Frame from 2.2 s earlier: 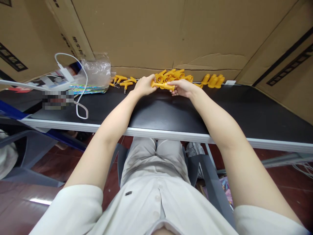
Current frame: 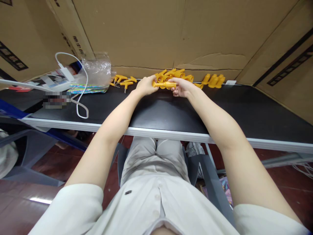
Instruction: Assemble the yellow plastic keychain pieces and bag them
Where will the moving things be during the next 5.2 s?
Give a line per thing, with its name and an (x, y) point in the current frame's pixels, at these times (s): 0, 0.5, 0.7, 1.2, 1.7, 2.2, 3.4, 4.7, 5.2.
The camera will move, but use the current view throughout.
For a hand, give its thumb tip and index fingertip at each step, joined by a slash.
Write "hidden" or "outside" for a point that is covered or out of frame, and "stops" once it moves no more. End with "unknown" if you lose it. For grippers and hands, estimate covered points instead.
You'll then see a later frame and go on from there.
yellow corkscrew with sleeve: (165, 84) (168, 74) (172, 67) (170, 67) (170, 71) (172, 73) stops
yellow plastic sleeve: (206, 80) (206, 80) (206, 80) (206, 80) (206, 80) (206, 80) (206, 80) (205, 86) (206, 89)
left hand: (156, 90)/(157, 83) (159, 88)/(158, 67) (153, 86)/(154, 83) (153, 87)/(153, 88) (154, 89)/(155, 89) stops
right hand: (165, 82)/(170, 83) (173, 69)/(175, 73) (179, 61)/(178, 67) (169, 68)/(170, 65) (170, 76)/(171, 72) (186, 65)/(188, 61) (207, 82)/(209, 77) (204, 81)/(213, 80) unknown

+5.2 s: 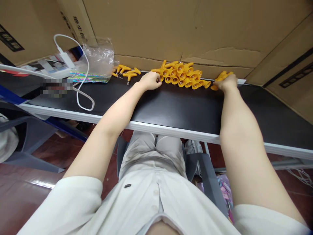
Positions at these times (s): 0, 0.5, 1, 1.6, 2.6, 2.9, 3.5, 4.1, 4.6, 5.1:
yellow T-handle corkscrew: (130, 76) (130, 76) (136, 77) (143, 77) (149, 72) (149, 62) (157, 62) (164, 75) (162, 77) (162, 77)
yellow plastic sleeve: (215, 86) (215, 89) (215, 89) (215, 89) (216, 87) (217, 64) (173, 84) (176, 83) (176, 79) (177, 79)
left hand: (159, 86)/(160, 85) (159, 85)/(160, 84) (136, 81)/(133, 73) (145, 85)/(145, 73) (150, 79)/(150, 66) (151, 60)/(147, 47) (165, 58)/(158, 49) (166, 82)/(166, 73) (157, 83)/(161, 75) (159, 83)/(161, 76)

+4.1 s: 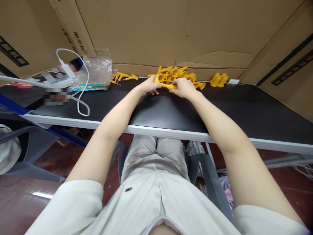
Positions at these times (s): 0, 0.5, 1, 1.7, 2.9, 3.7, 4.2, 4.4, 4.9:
left hand: (162, 86)/(162, 78) (154, 87)/(157, 80) (156, 88)/(157, 81) (155, 88)/(157, 81) (153, 88)/(156, 79) (157, 89)/(156, 82) (158, 89)/(157, 82) (158, 89)/(157, 82) (159, 89)/(159, 81)
right hand: (169, 91)/(171, 88) (167, 90)/(168, 81) (171, 71)/(172, 84) (167, 77)/(173, 86) (164, 84)/(168, 79) (169, 85)/(168, 84) (169, 88)/(170, 89) (168, 88)/(170, 89) (167, 93)/(172, 89)

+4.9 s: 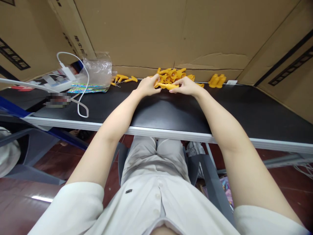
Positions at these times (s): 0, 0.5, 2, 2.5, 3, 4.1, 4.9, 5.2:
yellow T-handle corkscrew: (158, 84) (158, 84) (159, 84) (174, 65) (183, 56) (164, 70) (162, 73) hidden
yellow plastic sleeve: (172, 87) (171, 86) (172, 85) (187, 71) (195, 61) hidden (167, 76) hidden
left hand: (159, 90)/(159, 82) (158, 90)/(159, 81) (159, 90)/(160, 81) (158, 87)/(160, 80) (157, 88)/(158, 90) stops
right hand: (166, 94)/(171, 91) (165, 85)/(172, 86) (166, 83)/(172, 84) (185, 63)/(186, 71) (192, 52)/(192, 60) (166, 73)/(164, 72) (184, 70)/(188, 59) (213, 83)/(222, 74)

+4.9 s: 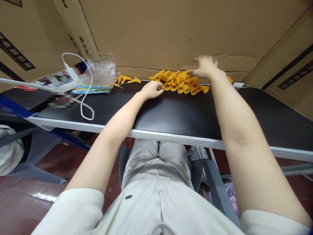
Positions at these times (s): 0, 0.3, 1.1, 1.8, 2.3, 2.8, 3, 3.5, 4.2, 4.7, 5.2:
yellow T-handle corkscrew: (120, 80) (120, 80) (120, 80) (120, 80) (120, 80) (120, 80) (120, 82) (123, 87) (130, 79) (134, 73) (144, 72)
left hand: (161, 90)/(161, 93) (161, 91)/(161, 93) (161, 92)/(161, 93) (161, 91)/(161, 93) (144, 85)/(144, 82) unknown
right hand: (189, 72)/(193, 60) (218, 86)/(228, 76) (210, 89)/(214, 85) (209, 89)/(214, 86) (209, 90)/(213, 88) stops

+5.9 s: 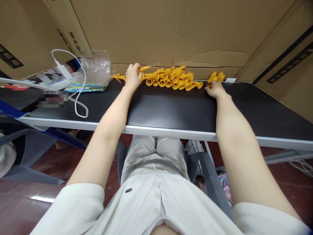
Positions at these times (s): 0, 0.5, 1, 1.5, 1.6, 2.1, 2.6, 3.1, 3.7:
yellow T-handle corkscrew: (143, 69) (147, 75) (149, 76) (150, 78) (149, 77) (150, 77) (153, 82) stops
yellow plastic sleeve: (212, 78) (213, 77) (187, 64) (173, 75) (174, 74) (173, 76) (175, 79) (171, 81) (168, 82)
left hand: (146, 73)/(144, 69) (145, 79)/(145, 71) (147, 82)/(148, 74) (147, 82)/(148, 74) (147, 82)/(148, 74) (148, 82)/(149, 75) (148, 85)/(148, 80) (151, 86)/(152, 81) (152, 86)/(153, 82)
right hand: (205, 88)/(208, 84) (209, 83)/(212, 77) (185, 70)/(187, 60) (167, 81)/(169, 70) (169, 80)/(171, 70) (169, 82)/(171, 72) (171, 85)/(173, 77) (167, 86)/(171, 77) (165, 88)/(170, 83)

